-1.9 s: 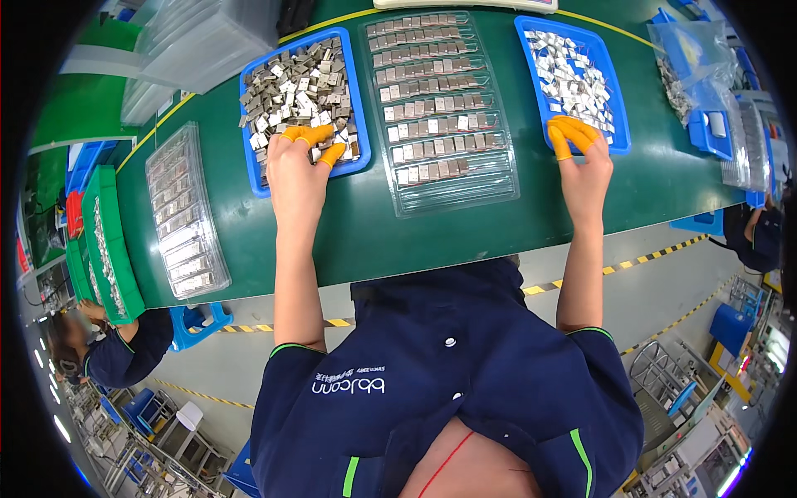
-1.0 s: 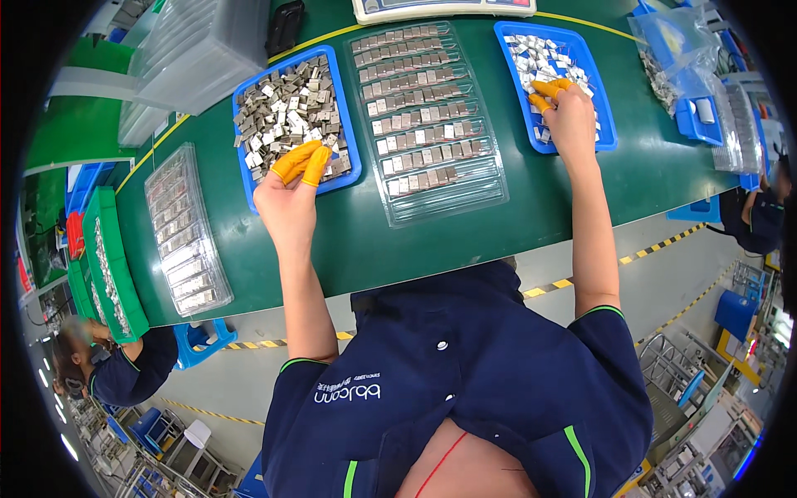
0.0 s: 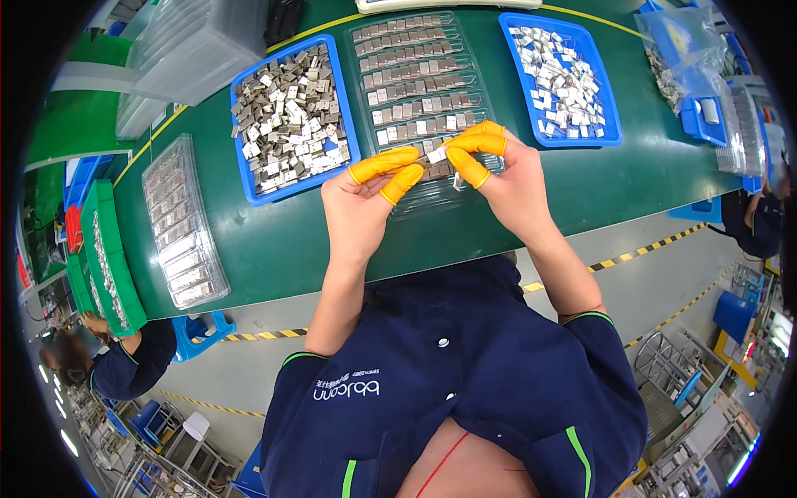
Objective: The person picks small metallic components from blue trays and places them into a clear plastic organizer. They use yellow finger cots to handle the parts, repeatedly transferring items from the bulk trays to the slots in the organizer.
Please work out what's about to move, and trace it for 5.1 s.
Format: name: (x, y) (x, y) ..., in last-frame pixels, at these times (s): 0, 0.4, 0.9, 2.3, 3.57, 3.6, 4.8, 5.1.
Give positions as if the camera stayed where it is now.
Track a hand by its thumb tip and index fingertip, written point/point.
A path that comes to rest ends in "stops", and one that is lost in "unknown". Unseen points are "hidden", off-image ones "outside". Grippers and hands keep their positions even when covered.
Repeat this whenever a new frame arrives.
small metal shell: (422, 161) (486, 124) (583, 92) (464, 201) (450, 184) (450, 184) (460, 164) (460, 164)
small white connector insert: (437, 154) (497, 123) (594, 94) hidden hidden hidden hidden hidden
left hand: (414, 174)/(408, 151) (478, 139)/(474, 115) (584, 87)/(585, 78) (460, 204)/(458, 205) (451, 196)/(457, 194) (452, 196)/(458, 193) (334, 148)/(313, 148) (333, 146)/(319, 141)
right hand: (454, 163)/(453, 149) (508, 134)/(509, 122) (596, 95)/(588, 82) (485, 208)/(487, 193) (472, 196)/(472, 182) (473, 195)/(472, 182) (539, 141)/(536, 128) (561, 126)/(561, 114)

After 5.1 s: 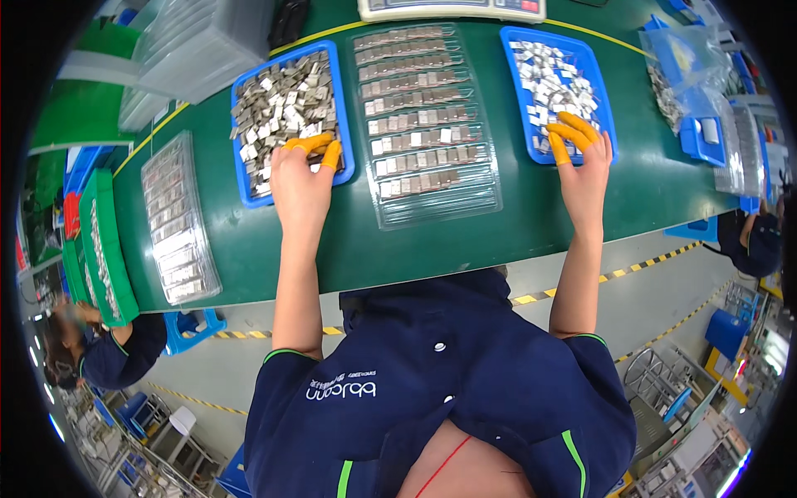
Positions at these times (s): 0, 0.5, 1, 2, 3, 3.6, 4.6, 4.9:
small metal shell: hidden hidden hidden (381, 168) (415, 216) hidden (442, 205) (468, 176)
small white connector insert: hidden hidden hidden (423, 150) (425, 214) hidden hidden hidden
left hand: (328, 153)/(315, 147) (352, 143)/(344, 141) (340, 137)/(340, 132) (376, 178)/(374, 155) (406, 218)/(411, 200) (405, 212)/(401, 208) (431, 206)/(442, 210) (355, 188)/(370, 180)
right hand: (557, 141)/(557, 129) (547, 113)/(544, 102) (562, 94)/(565, 84) (432, 160)/(426, 141) (423, 226)/(421, 207) (418, 229)/(420, 199) (458, 212)/(463, 196) (484, 182)/(486, 171)

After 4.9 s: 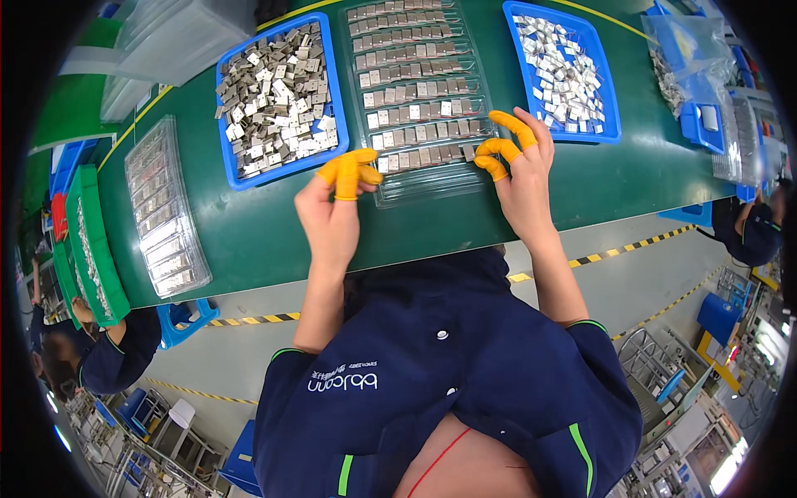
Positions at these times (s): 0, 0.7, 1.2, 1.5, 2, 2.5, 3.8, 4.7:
small metal shell: hidden hidden hidden hidden hidden (331, 108) (431, 148) (466, 181)
small white connector insert: hidden hidden hidden hidden hidden (559, 73) (445, 146) hidden
left hand: (351, 164)/(366, 156) (300, 161)/(288, 148) (291, 155)/(288, 143) (295, 152)/(299, 134) (293, 129)/(289, 112) (318, 121)/(321, 102) (426, 163)/(422, 139) (459, 185)/(460, 176)
right hand: (486, 158)/(488, 147) (494, 151)/(495, 138) (566, 124)/(568, 114) (572, 123)/(576, 113) (534, 99)/(535, 82) (560, 84)/(574, 68) (465, 151)/(463, 136) (486, 189)/(488, 175)

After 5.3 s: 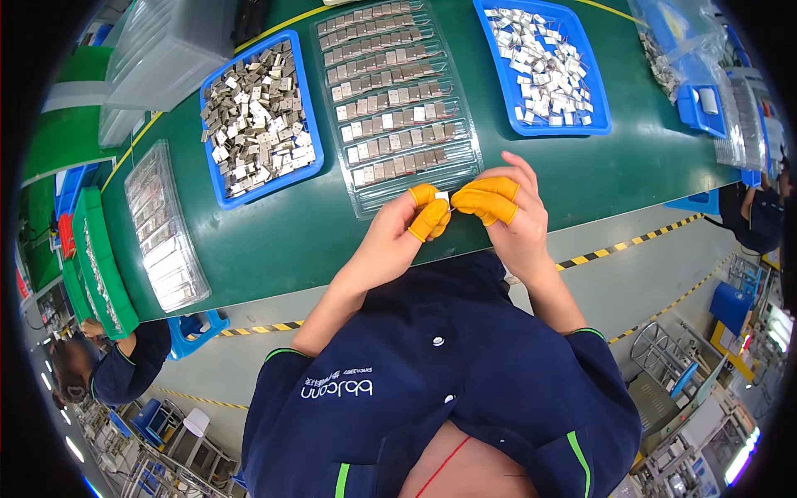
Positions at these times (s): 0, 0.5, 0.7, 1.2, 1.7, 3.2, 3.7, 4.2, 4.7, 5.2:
small metal shell: (442, 197) (440, 191) (441, 190) (460, 151) (453, 153) stops
small metal shell: hidden hidden hidden hidden hidden hidden (310, 153) (389, 156) (413, 200) (424, 224)
small white connector insert: hidden hidden hidden hidden hidden (537, 75) (552, 80) (409, 156) (426, 202) hidden
left hand: (444, 210)/(447, 213) (442, 201)/(445, 204) (438, 200)/(445, 205) (323, 192)/(339, 192) (285, 196)/(293, 192) (251, 157)/(246, 143) (300, 173)/(300, 148) (381, 171)/(375, 140) (405, 211)/(401, 189) (417, 231)/(419, 211)
right hand: (472, 202)/(467, 197) (460, 206)/(464, 190) (457, 200)/(463, 186) (474, 158)/(475, 148) (473, 160)/(475, 145) (546, 92)/(552, 76) (561, 86)/(566, 75) (425, 163)/(429, 141) (438, 213)/(438, 191) (428, 234)/(430, 217)

